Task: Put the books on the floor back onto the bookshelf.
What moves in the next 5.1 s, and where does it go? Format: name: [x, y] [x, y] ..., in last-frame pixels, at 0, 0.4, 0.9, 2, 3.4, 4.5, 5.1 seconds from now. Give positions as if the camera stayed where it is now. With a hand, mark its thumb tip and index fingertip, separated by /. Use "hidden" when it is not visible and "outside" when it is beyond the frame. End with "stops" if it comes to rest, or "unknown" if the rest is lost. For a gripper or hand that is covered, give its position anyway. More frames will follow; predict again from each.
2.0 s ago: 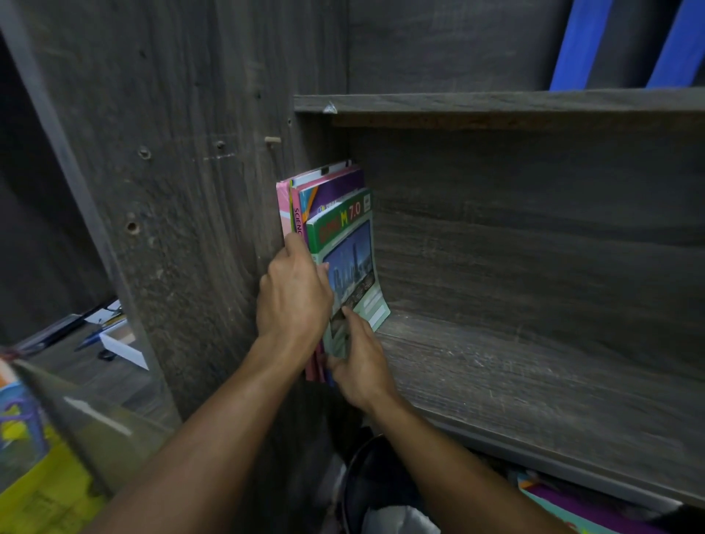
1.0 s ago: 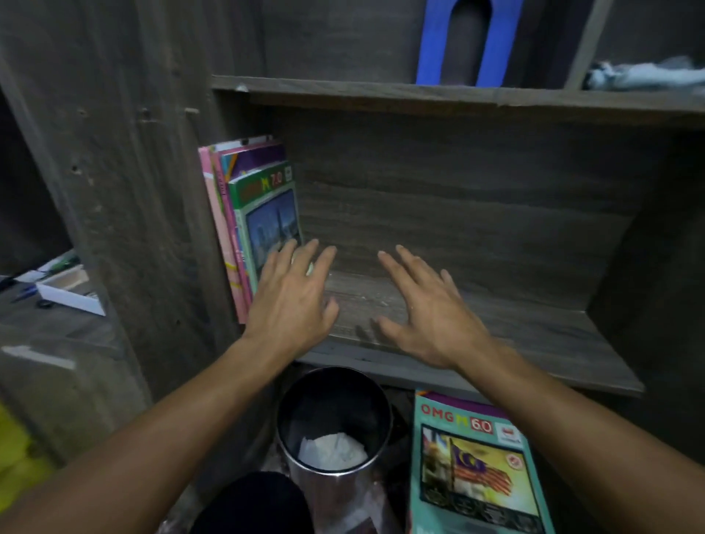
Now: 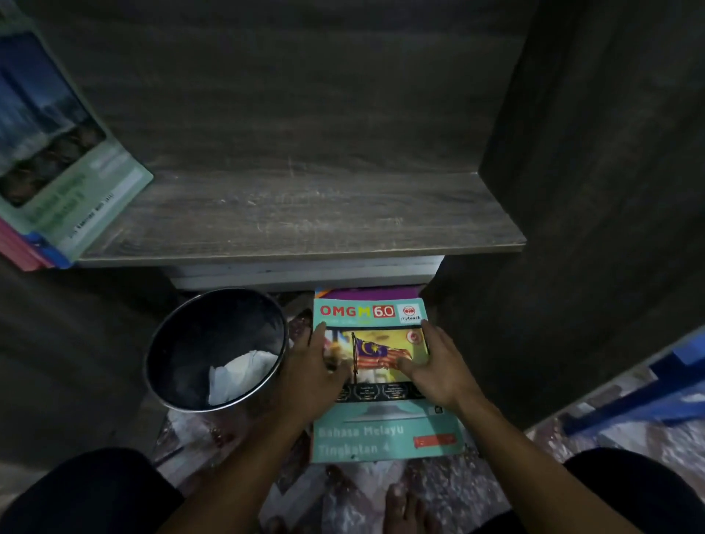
teal OMG 6.0 Bahasa Melayu book: [377, 374] [377, 374] [379, 372] [378, 366] [394, 390] [346, 218] [343, 222]
purple Buku Nota notebook: [372, 293] [369, 293] [369, 293] [369, 293] [368, 233] [335, 151] [338, 156]
left hand: [349, 361]/[330, 329] [344, 362]/[339, 354] [343, 358]/[338, 350] [348, 362]/[337, 333] [315, 369]/[283, 283] [303, 216]/[301, 175] [309, 216]/[298, 195]
right hand: [390, 362]/[409, 326] [405, 367]/[412, 341] [407, 366]/[417, 333] [417, 352]/[412, 324] [464, 361]/[465, 287] [399, 211]/[397, 172] [395, 208]/[401, 172]

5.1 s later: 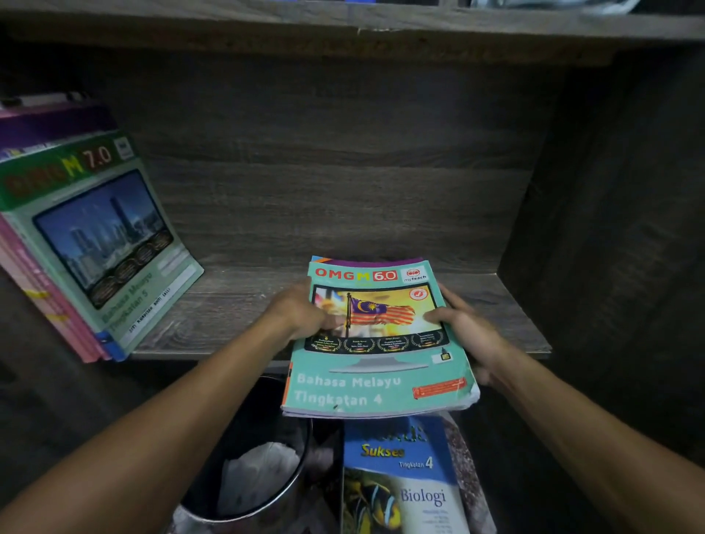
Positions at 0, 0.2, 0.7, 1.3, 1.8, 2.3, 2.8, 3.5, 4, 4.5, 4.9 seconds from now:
teal OMG 6.0 Bahasa Melayu book: [376, 330] [374, 333] [362, 329] [352, 337] [183, 243] [87, 231] [69, 246] [62, 245] outside stops
purple Buku Nota notebook: [369, 261] [373, 263] [451, 373] [442, 371] [376, 351] [367, 345] [367, 347] [366, 344] [365, 349] [316, 332] [107, 199]
orange Superb Matematik book: hidden hidden hidden hidden hidden hidden hidden hidden hidden [420, 351] [377, 343]
left hand: [344, 321]/[334, 300] [342, 320]/[328, 314] [317, 312]/[304, 319] [297, 308]/[298, 301] [193, 237]/[196, 205] [122, 256]/[91, 231] [106, 304]/[96, 295] [102, 300]/[81, 313] [315, 323]/[304, 343] [295, 303]/[296, 284] [139, 248]/[95, 221]
right hand: [423, 318]/[427, 282] [423, 319]/[424, 286] [438, 316]/[430, 297] [427, 345]/[434, 323] [424, 345]/[438, 319] [424, 346]/[440, 319] [425, 345]/[439, 318] [425, 346]/[438, 319] [422, 348]/[436, 319] [431, 343]/[434, 319] [431, 347]/[433, 321]

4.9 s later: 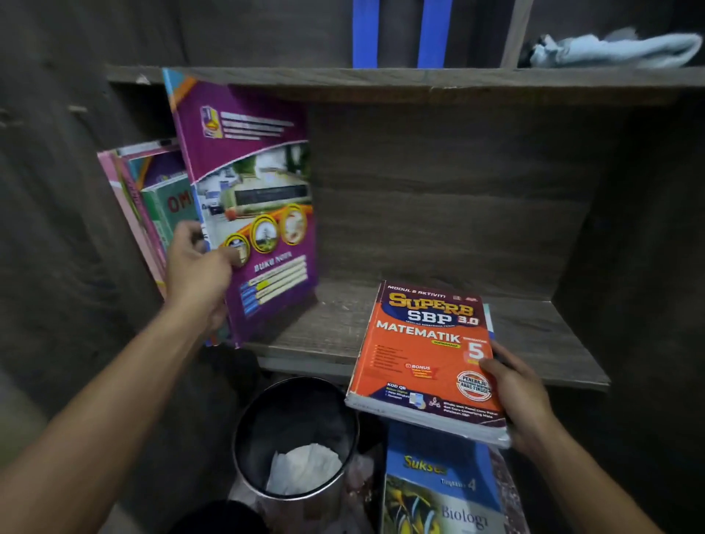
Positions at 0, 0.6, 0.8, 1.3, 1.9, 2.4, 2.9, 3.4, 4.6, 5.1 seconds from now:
purple Buku Nota notebook: [256, 215] [228, 235] stops
orange Superb Matematik book: [427, 355] [430, 357] [430, 356] [427, 354] [424, 354] [417, 346] [349, 285] [272, 219] [235, 250] [222, 251]
Ekonomi Malaysia book: hidden hidden hidden hidden [418, 423] [388, 401] [434, 359] [426, 356] [425, 356] [405, 331]
turquoise PBD Plus Fizik book: [488, 319] [484, 317] [484, 316] [488, 318] [491, 328] [493, 331] [494, 332] [486, 329] [478, 326] [448, 326]
left hand: [244, 253]/[221, 230] [237, 283]/[219, 293] [236, 288]/[204, 314] [244, 287]/[239, 334] [388, 338]/[361, 349] [380, 327]/[381, 327] [340, 280]/[348, 266] [261, 248]/[244, 227] [226, 279]/[203, 296] [188, 236]/[169, 235]
right hand: [480, 363]/[483, 340] [481, 360]/[488, 339] [483, 360]/[490, 338] [483, 360]/[488, 339] [491, 359]/[482, 344] [484, 364]/[489, 344] [485, 367]/[486, 344] [483, 363]/[484, 341] [467, 361]/[473, 336] [236, 289]/[238, 268]

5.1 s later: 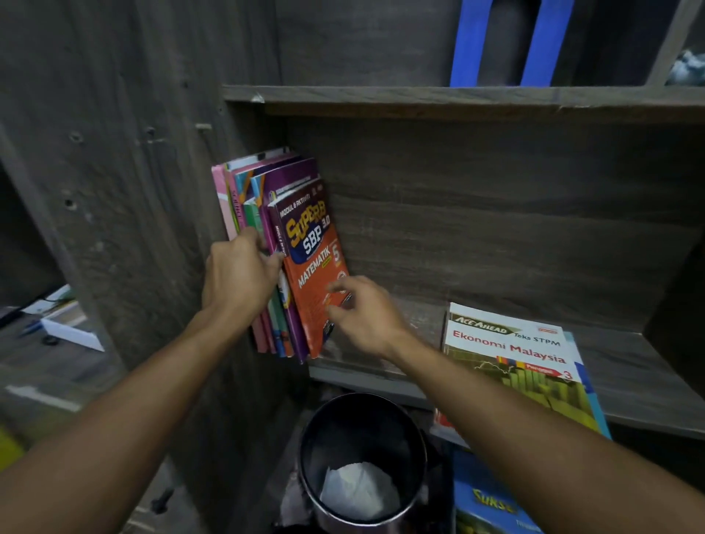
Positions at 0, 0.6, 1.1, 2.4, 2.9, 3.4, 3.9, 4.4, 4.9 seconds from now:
teal OMG 6.0 Bahasa Melayu book: [256, 226] [256, 226] hidden [284, 280] [306, 275] [288, 275] [260, 257] stops
purple Buku Nota notebook: [275, 220] [295, 233] [246, 231] [137, 256] [271, 246] [266, 239] [247, 235] stops
orange Superb Matematik book: [312, 264] [318, 246] [309, 266] [320, 284] [327, 291] [319, 282] [314, 258] [313, 259] [309, 253]
green OMG 7.0 book with city cover: [249, 220] [249, 220] hidden [277, 281] [296, 265] [280, 273] [251, 258] stops
left hand: [281, 249]/[264, 247] [309, 247]/[294, 228] [249, 251]/[252, 244] [160, 284]/[136, 284] [272, 264]/[269, 248] [270, 271]/[255, 281] [278, 325]/[273, 320] [284, 324]/[276, 332] [276, 278]/[262, 274]
right hand: [326, 304]/[324, 282] [307, 276]/[314, 232] [287, 249]/[294, 194] [266, 213]/[270, 194] [303, 212]/[305, 196] [284, 217]/[291, 186] [291, 315]/[310, 276] [293, 337]/[307, 297] [283, 318]/[299, 273]

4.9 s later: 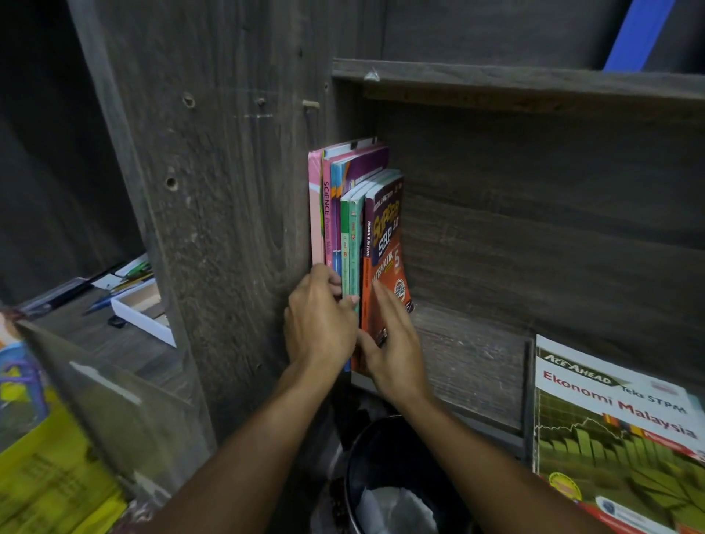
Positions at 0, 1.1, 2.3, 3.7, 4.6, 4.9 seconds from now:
orange Superb Matematik book: [387, 259] [390, 262] [385, 288] stops
Ekonomi Malaysia book: [622, 435] [622, 435] [649, 458] [616, 447] [483, 251] [409, 259]
turquoise PBD Plus Fizik book: outside outside outside outside [644, 465] [643, 468]
left hand: [354, 285]/[339, 279] [359, 249]/[339, 239] [619, 449]/[591, 389] [565, 424]/[555, 417] [460, 278]/[467, 235] [397, 304]/[390, 272]
right hand: [352, 329]/[375, 281] [364, 317]/[368, 278] outside outside outside outside

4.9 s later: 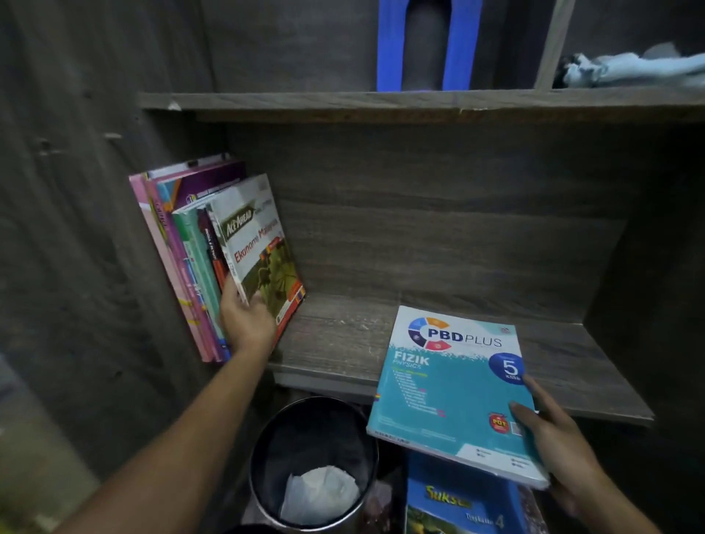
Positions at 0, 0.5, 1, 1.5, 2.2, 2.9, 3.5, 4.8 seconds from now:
Ekonomi Malaysia book: [260, 255] [256, 268] [241, 271] stops
turquoise PBD Plus Fizik book: [455, 385] [455, 387] [454, 385] [456, 385] [446, 383] [273, 252] [264, 269] [263, 271]
pink Matematik Tambahan book: hidden hidden hidden hidden [522, 399] [454, 385] stops
left hand: [259, 296]/[249, 269] [247, 311]/[224, 326] [357, 348]/[340, 372] [404, 381]/[384, 382] [400, 363]/[412, 358] [280, 284]/[274, 267] [260, 333]/[244, 337] [410, 386]/[401, 402]
right hand: [508, 408]/[517, 377] [508, 407]/[517, 375] [509, 410]/[518, 378] [510, 406]/[521, 373] [514, 416]/[514, 383] [516, 420]/[514, 386] [516, 421]/[512, 385] [519, 411]/[520, 381]

